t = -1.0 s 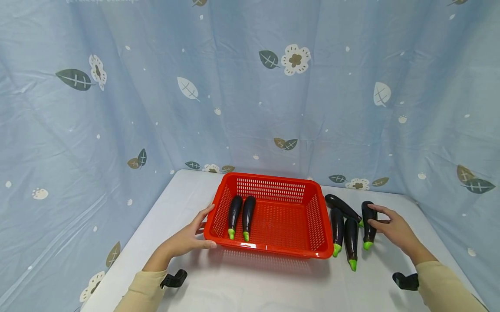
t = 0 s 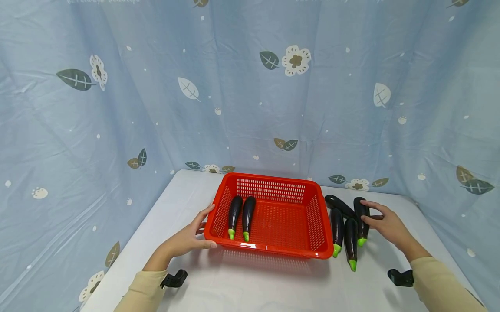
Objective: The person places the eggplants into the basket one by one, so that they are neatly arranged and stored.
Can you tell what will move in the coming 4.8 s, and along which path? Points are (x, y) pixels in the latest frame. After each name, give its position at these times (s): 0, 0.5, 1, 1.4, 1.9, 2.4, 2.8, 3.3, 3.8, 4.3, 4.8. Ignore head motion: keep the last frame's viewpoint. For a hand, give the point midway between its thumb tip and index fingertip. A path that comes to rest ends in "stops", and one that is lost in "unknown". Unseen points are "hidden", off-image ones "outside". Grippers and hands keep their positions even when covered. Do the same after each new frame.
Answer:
dark purple eggplant with green stem: (362, 219) (359, 219) (354, 217) (352, 216) (348, 215) (343, 213) (338, 210) (334, 206) (327, 204) (319, 203) (311, 201)
right hand: (362, 211) (358, 210) (353, 208) (351, 207) (347, 206) (342, 203) (337, 199) (334, 196) (326, 193) (318, 193) (309, 191)

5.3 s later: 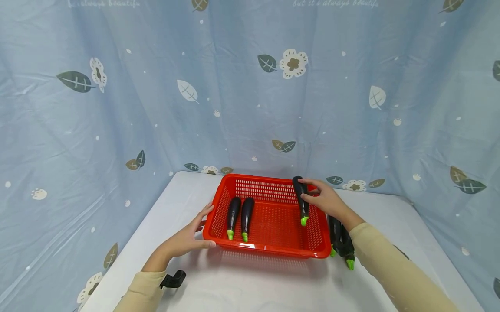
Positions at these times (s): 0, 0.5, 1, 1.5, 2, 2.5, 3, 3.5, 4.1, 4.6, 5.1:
dark purple eggplant with green stem: (302, 199) (298, 198) (290, 199) (284, 202) (279, 204) (274, 208) (269, 211) (267, 215) (262, 218) stops
right hand: (299, 189) (295, 189) (286, 190) (279, 192) (274, 195) (269, 198) (263, 203) (262, 207) stops

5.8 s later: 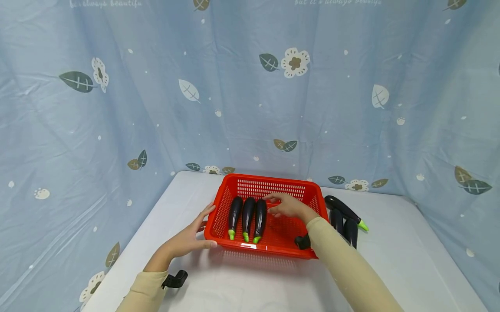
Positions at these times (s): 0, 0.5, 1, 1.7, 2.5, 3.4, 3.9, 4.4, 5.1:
right hand: (264, 207) (269, 205) (274, 204) (283, 200) (294, 195) (309, 192) (316, 194) (322, 197) (334, 205)

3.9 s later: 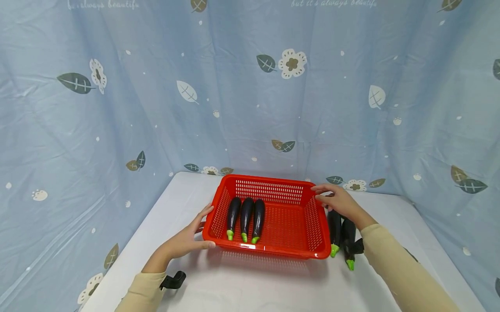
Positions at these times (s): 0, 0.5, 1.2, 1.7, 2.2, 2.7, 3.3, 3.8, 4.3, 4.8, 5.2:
right hand: (314, 194) (320, 197) (331, 205) (339, 213) (346, 219) (349, 224) stops

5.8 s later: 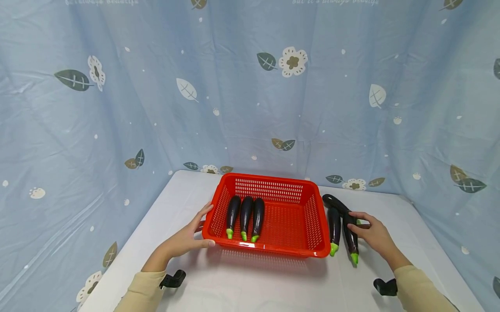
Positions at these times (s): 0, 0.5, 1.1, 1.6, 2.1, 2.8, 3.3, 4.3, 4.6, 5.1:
dark purple eggplant with green stem: (351, 237) (348, 233) (342, 228) (338, 225) (336, 220) (333, 214) (331, 210) (320, 204) (314, 202) (306, 201)
right hand: (349, 221) (346, 217) (339, 212) (335, 208) (334, 203) (331, 198) (330, 195) (317, 188) (311, 186) (304, 185)

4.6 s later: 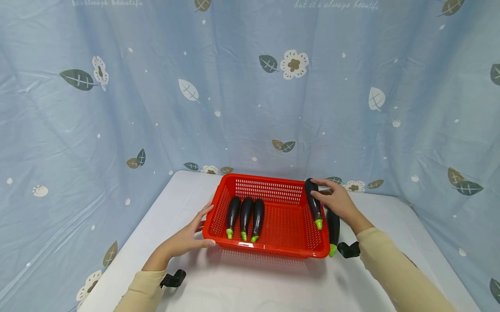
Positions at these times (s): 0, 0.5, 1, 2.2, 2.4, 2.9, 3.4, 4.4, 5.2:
dark purple eggplant with green stem: (314, 203) (306, 201) (298, 200) (284, 208) (282, 210) (277, 215) (276, 219) (270, 222) (270, 221)
right hand: (311, 187) (304, 186) (294, 186) (277, 196) (275, 198) (271, 202) (269, 208) (269, 209) (273, 204)

